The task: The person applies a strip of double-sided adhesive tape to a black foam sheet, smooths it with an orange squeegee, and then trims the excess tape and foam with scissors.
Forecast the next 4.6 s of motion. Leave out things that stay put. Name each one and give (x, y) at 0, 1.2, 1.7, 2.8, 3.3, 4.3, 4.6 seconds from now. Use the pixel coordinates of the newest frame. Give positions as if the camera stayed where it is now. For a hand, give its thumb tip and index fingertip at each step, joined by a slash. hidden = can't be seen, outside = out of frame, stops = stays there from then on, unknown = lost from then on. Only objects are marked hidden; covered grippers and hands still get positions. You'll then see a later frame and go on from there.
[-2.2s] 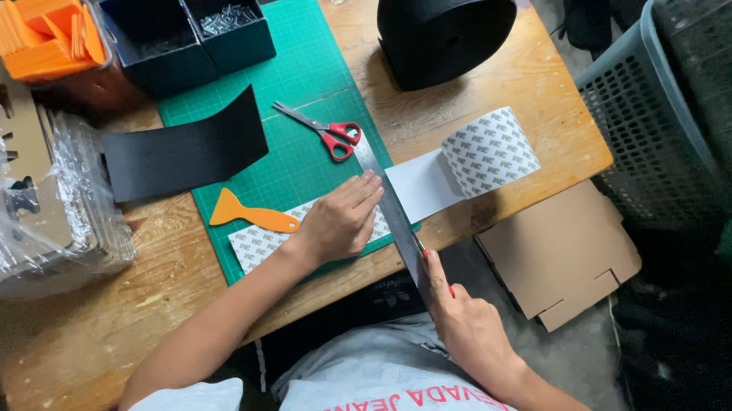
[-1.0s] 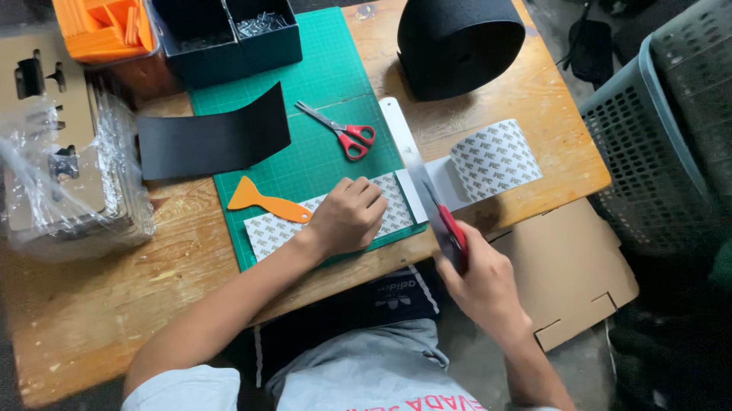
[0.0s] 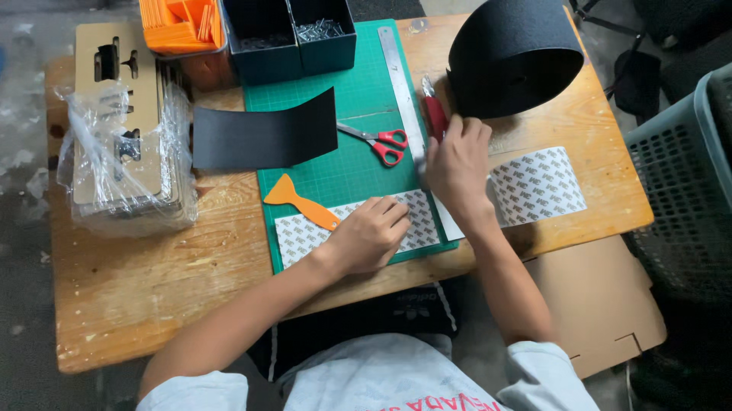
white patterned tape roll: (535, 186) (556, 182) (501, 216) (547, 120) (539, 124) stops
orange squeegee: (299, 201) (299, 201) (299, 201) (299, 201) (299, 201) (159, 252) (161, 271)
white patterned tape strip: (337, 228) (337, 226) (337, 226) (337, 226) (337, 226) (358, 243) (353, 244)
left hand: (397, 233)/(403, 222) (440, 213)/(461, 184) (440, 212)/(453, 190) (432, 218)/(445, 195) (375, 216)/(382, 197) (202, 288)/(190, 256) (266, 261)/(268, 232)
right hand: (433, 144)/(455, 122) (533, 208)/(582, 162) (487, 237)/(533, 186) (546, 127)/(586, 121) (438, 200)/(456, 182) (383, 259)/(394, 238) (380, 251)/(408, 221)

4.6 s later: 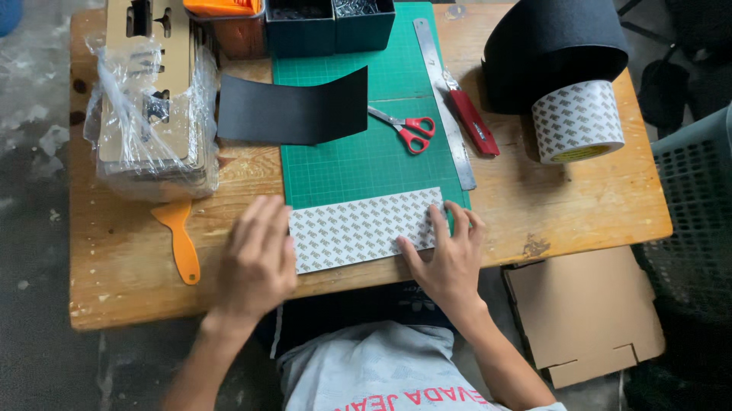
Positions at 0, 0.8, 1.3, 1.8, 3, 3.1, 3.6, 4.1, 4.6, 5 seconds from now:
white patterned tape strip: (367, 229) (373, 216) (320, 234) (322, 231) (323, 229) stops
left hand: (289, 236)/(293, 207) (339, 239)/(348, 207) (410, 206)/(408, 198) (414, 202)/(410, 202) (412, 199)/(408, 201) (411, 197)/(409, 199) (410, 193)/(407, 195) (411, 198)/(407, 200) (415, 198)/(409, 185) (421, 225)/(404, 230)
right hand: (401, 237)/(433, 209) (434, 203)/(453, 197) (420, 218)/(424, 213) (423, 224)/(421, 225) (417, 222)/(416, 226) (418, 222)/(416, 225) (420, 222)/(413, 225) (418, 221)/(415, 225) (416, 221)/(416, 228) (412, 226)/(413, 226)

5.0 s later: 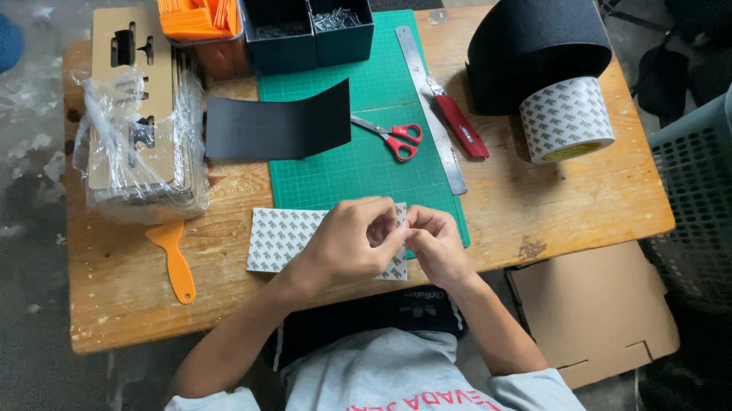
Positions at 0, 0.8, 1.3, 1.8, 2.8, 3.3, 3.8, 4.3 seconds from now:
white patterned tape strip: (307, 239) (386, 238) (333, 240) (297, 239) (285, 240) (268, 250) stops
black foam sheet: (279, 127) (279, 127) (279, 127) (279, 127) (279, 127) (297, 137) (370, 188) (400, 217)
left hand: (403, 233)/(387, 239) (337, 232)/(330, 240) (154, 269)/(154, 288) (116, 265)/(119, 294) (278, 265)/(285, 248) (254, 227)/(251, 194) (287, 202)/(288, 208) (270, 222)/(283, 210)
right hand: (400, 233)/(402, 233) (436, 242)/(432, 243) (503, 221)/(513, 227) (458, 210)/(471, 218) (428, 163)/(433, 141) (363, 120)/(343, 121) (462, 161)/(459, 160) (466, 216)/(464, 208)

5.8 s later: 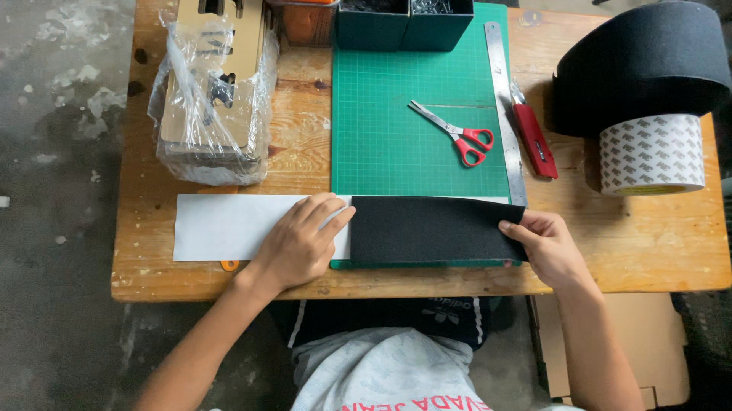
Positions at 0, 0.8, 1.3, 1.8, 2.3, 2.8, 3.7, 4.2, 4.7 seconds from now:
white patterned tape strip: (341, 235) (341, 235) (342, 235) (343, 236) (347, 238) (354, 231) (365, 213) (367, 220) (370, 224)
left hand: (327, 232)/(353, 212) (327, 231)/(353, 212) (329, 232)/(352, 212) (328, 232)/(355, 210) (328, 234)/(363, 210) (332, 236)/(364, 214) (336, 234)/(365, 211) (337, 246)/(366, 221) (338, 246)/(367, 222)
right hand: (500, 228)/(498, 226) (499, 228)/(495, 224) (499, 228)/(496, 223) (499, 228)/(497, 225) (504, 222)/(504, 221) (510, 224)/(511, 232) (509, 221)/(523, 234) (510, 230)/(525, 245) (512, 229)/(523, 244)

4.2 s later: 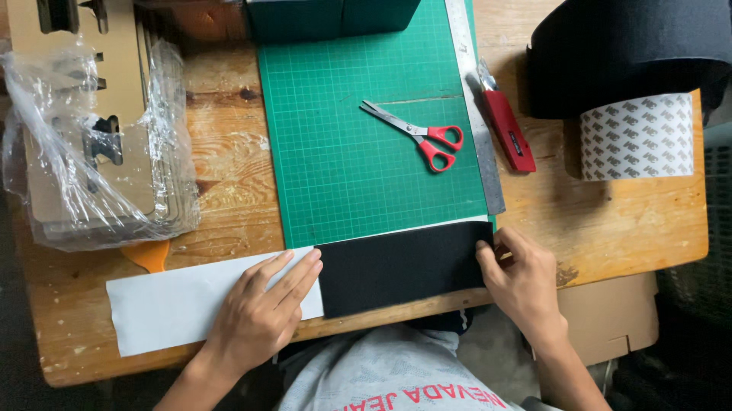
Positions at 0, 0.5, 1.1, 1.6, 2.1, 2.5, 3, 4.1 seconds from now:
white patterned tape strip: (312, 291) (317, 301) (327, 304) (333, 314) (334, 330) (333, 364) outside (308, 407)
black foam sheet: (404, 268) (407, 274) (413, 275) (419, 282) (422, 295) (429, 333) (434, 368) (445, 399)
left hand: (291, 296)/(320, 265) (292, 296)/(321, 266) (293, 297)/(322, 266) (294, 297)/(323, 266) (294, 298)/(323, 266) (295, 301)/(322, 269) (306, 345)/(314, 294) (130, 274)/(122, 289)
right hand: (484, 244)/(501, 261) (486, 243)/(499, 261) (483, 243)/(494, 255) (485, 243)/(496, 256) (480, 243)/(499, 253) (486, 257)/(472, 235) (463, 308)/(480, 254) (483, 232)/(496, 246)

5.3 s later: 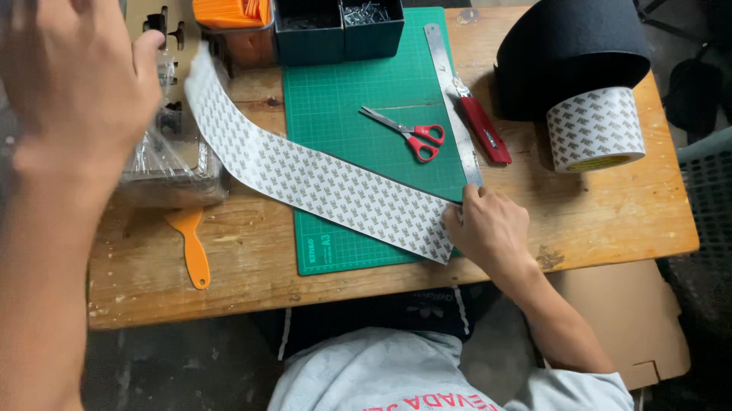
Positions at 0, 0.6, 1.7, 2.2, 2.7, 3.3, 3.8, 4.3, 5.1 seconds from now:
orange squeegee: (192, 243) (188, 262) (283, 292) (416, 233) (410, 218) (411, 233) (332, 201) (352, 196) (353, 190)
white patterned tape strip: (300, 177) (323, 216) (323, 216) (348, 204) (347, 181) (330, 177) (304, 174) stops
black foam sheet: (372, 174) (375, 205) (375, 205) hidden hidden hidden hidden hidden hidden
left hand: (155, 29)/outside (211, 280)/(193, 271) (267, 319)/(269, 300) (345, 224)/(336, 206) (313, 167)/(323, 132) (422, 293)/(434, 271) (428, 301)/(438, 262) (431, 297)/(444, 253) (438, 299)/(442, 250)
right hand: (455, 206)/(473, 213) (296, 294)/(301, 279) (354, 303)/(358, 279) (418, 246)/(423, 215) (411, 234)/(426, 203) (429, 248)/(420, 240) (364, 199)/(347, 199) (369, 200)/(355, 192) (372, 193)/(362, 196)

